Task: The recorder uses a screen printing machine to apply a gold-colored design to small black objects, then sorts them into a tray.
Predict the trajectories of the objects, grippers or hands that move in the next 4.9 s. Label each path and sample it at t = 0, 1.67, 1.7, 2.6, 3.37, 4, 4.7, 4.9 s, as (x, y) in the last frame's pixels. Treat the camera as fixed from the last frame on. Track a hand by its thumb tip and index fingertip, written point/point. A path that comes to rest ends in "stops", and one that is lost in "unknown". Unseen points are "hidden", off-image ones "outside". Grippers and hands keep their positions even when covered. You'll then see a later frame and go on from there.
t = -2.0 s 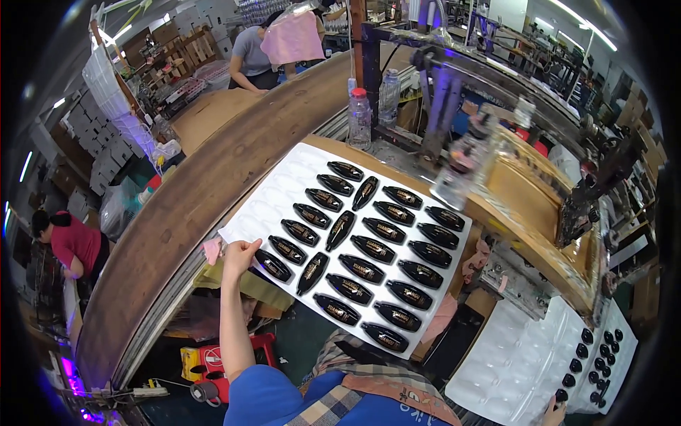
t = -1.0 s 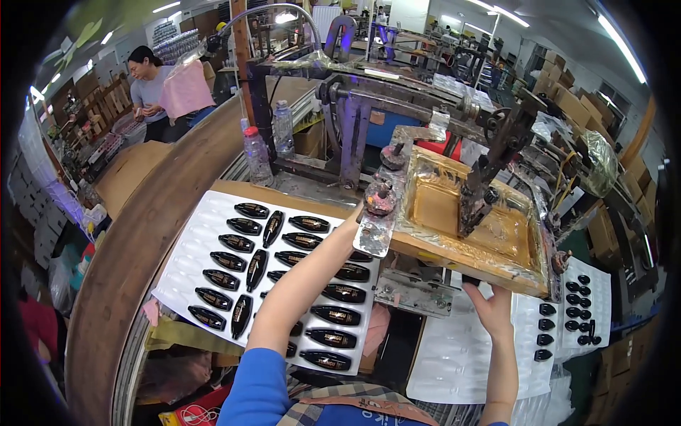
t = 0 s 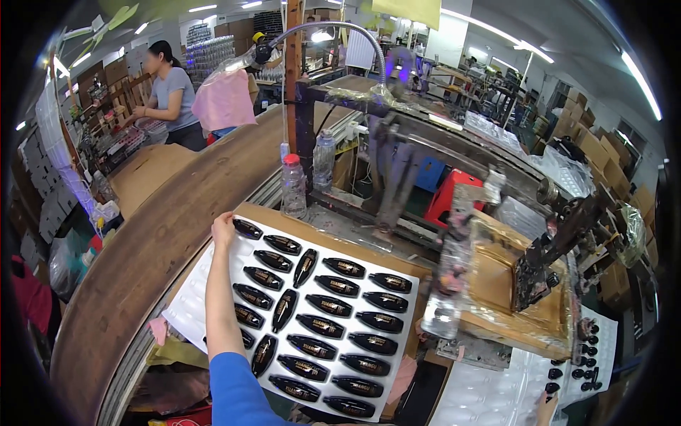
glossy black oval bottle: (551, 389) hidden hidden hidden (283, 290) (237, 287) (215, 268) (215, 255)
glossy black oval bottle: (555, 374) (555, 377) (553, 375) (535, 363) (480, 332) (483, 339) hidden hidden
left hand: (226, 218)/(227, 212) (220, 222)/(221, 223) (220, 224)/(220, 225) (434, 280)/(442, 269) (267, 256)/(271, 249) (213, 258)/(217, 252) (194, 252)/(196, 245) (197, 242)/(198, 235)
right hand: (547, 391)/(552, 389) (551, 371)/(559, 367) (549, 372)/(557, 368) (530, 372)/(541, 358) (469, 334)/(477, 317) (469, 332)/(480, 323) (538, 348)/(550, 337) (549, 363)/(560, 358)

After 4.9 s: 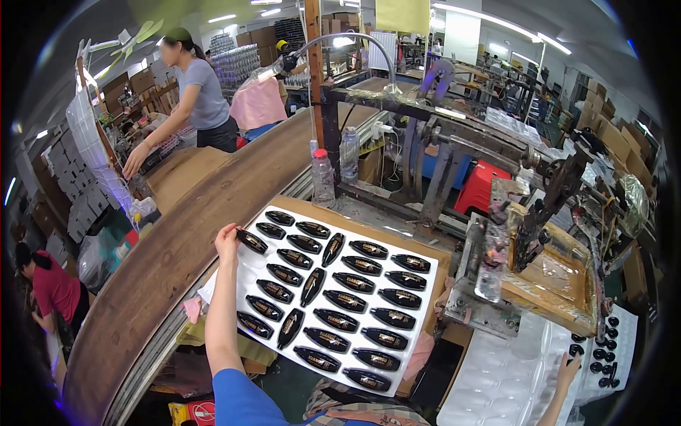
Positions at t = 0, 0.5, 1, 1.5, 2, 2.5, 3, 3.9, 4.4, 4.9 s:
glossy black oval bottle: hidden hidden hidden hidden (313, 264) (242, 254) (256, 261) (250, 258) stops
glossy black oval bottle: (572, 363) (574, 365) (579, 366) (533, 320) (485, 305) hidden hidden hidden (264, 264) (229, 261)
glossy black oval bottle: (576, 349) (576, 349) (576, 349) (576, 349) (576, 349) (576, 349) (575, 348) (512, 311) hidden hidden
left hand: (234, 230)/(235, 224) (244, 227)/(244, 226) (443, 269)/(448, 256) (454, 235)/(460, 230) (300, 237)/(300, 233) (225, 240)/(225, 239) (256, 232)/(258, 228) (439, 229)/(448, 221) (243, 243)/(242, 238) (208, 247)/(207, 245)
right hand: (568, 355)/(579, 351) (570, 364)/(579, 359) (578, 365)/(583, 360) (525, 325)/(537, 310) (484, 315)/(497, 295) (561, 324)/(569, 315) (573, 344)/(582, 341) (494, 310)/(503, 293) (531, 313)/(533, 303) (566, 302)/(571, 303)

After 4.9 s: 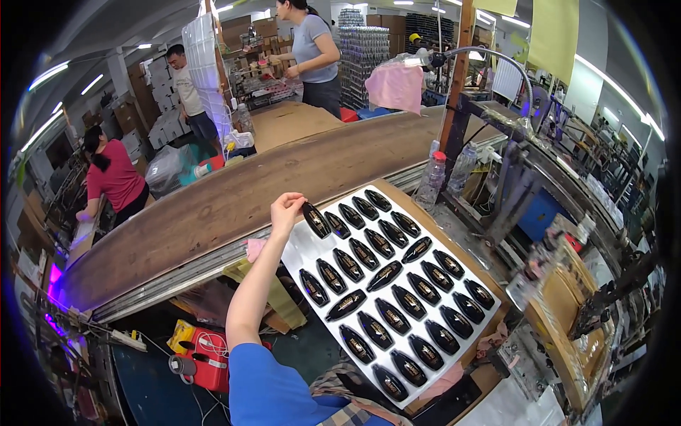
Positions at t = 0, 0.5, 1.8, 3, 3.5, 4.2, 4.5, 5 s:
white molded plastic tray: (516, 408) (516, 408) (516, 408) outside stops
glossy black oval bottle: (316, 219) (320, 222) (324, 234) stops
glossy black oval bottle: hidden hidden (543, 384) hidden hidden (491, 319) (433, 368) (395, 382)
left hand: (302, 198)/(301, 196) (307, 204)/(306, 202) (531, 278)/(539, 270) (292, 217)/(290, 217) (509, 306)/(517, 294) (501, 274)/(504, 261) (419, 328)/(420, 313) (369, 348)/(370, 332)
right hand: (576, 396)/(578, 400) (578, 410)/(580, 410) (536, 374)/(549, 363) outside outside outside (410, 413)/(453, 392) (394, 413)/(419, 401)

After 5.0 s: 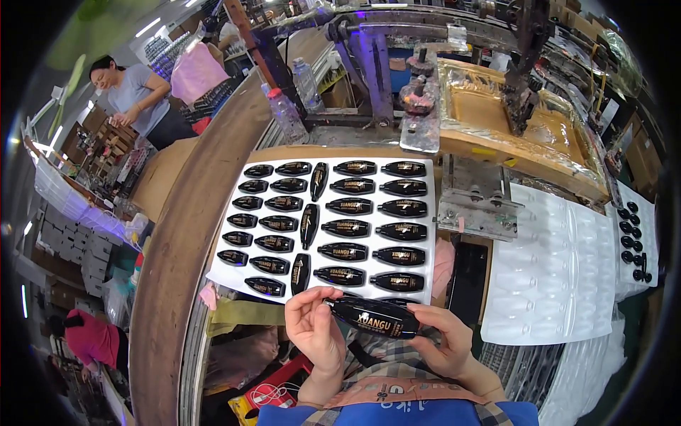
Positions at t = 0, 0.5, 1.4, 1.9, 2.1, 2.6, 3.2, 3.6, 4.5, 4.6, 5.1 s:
white molded plastic tray: (315, 228) (315, 228) (315, 228) (315, 228) (315, 228) (315, 228) (315, 228) (315, 228) (306, 228) (303, 227) (239, 231)
glossy black oval bottle: (375, 317) (360, 325) (351, 324) (349, 325) (350, 326) (350, 324) (220, 280) (235, 278) stops
left hand: (324, 305)/(312, 291) (306, 318)/(297, 306) (294, 316)/(287, 307) (296, 320)/(285, 311) (298, 321)/(285, 312) (300, 316)/(288, 308) (196, 274)/(194, 273) (213, 273)/(213, 270) (211, 276)/(217, 267) (209, 276)/(215, 267) (177, 285)/(180, 275)
right hand: (409, 341)/(418, 314) (395, 345)/(400, 319) (384, 344)/(388, 316) (386, 344)/(387, 319) (386, 344)/(387, 319) (385, 344)/(388, 316) (433, 336)/(431, 327) (446, 337)/(452, 323) (438, 313)/(436, 305) (435, 313)/(432, 305) (367, 287)/(360, 283)

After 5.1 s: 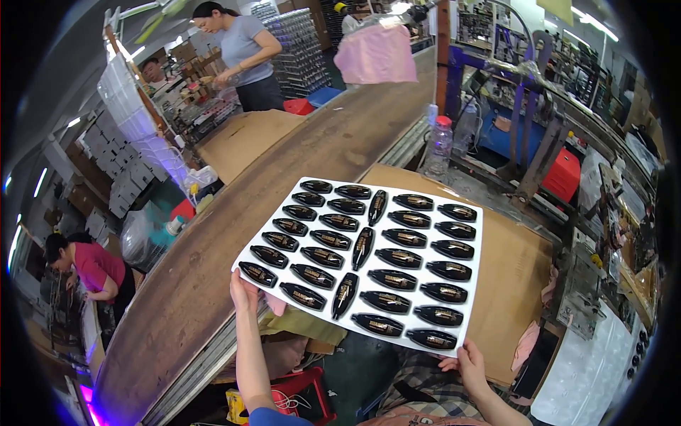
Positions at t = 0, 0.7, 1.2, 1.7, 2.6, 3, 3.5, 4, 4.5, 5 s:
white molded plastic tray: (364, 251) (244, 264) (213, 269) (219, 239) (308, 408) stops
white molded plastic tray: (583, 371) (583, 371) (583, 371) (583, 371) (583, 371) (583, 371) (591, 370) (590, 394) (599, 387) (406, 308)
left hand: (237, 269)/(245, 259) (179, 312)/(183, 302) (172, 339)/(174, 328) (199, 318)/(202, 307) (226, 314)/(232, 310) (429, 375)/(432, 375) (488, 406)/(483, 411) (545, 403)/(558, 377) (546, 396)/(556, 379) (317, 353)/(315, 346)
right hand: (463, 346)/(455, 340) (369, 289)/(359, 286) (309, 261)/(300, 263) (329, 221)/(329, 216) (459, 343)/(449, 342) (484, 382)/(471, 380) (545, 415)/(543, 408) outside outside/(524, 413) (502, 403)/(503, 380)

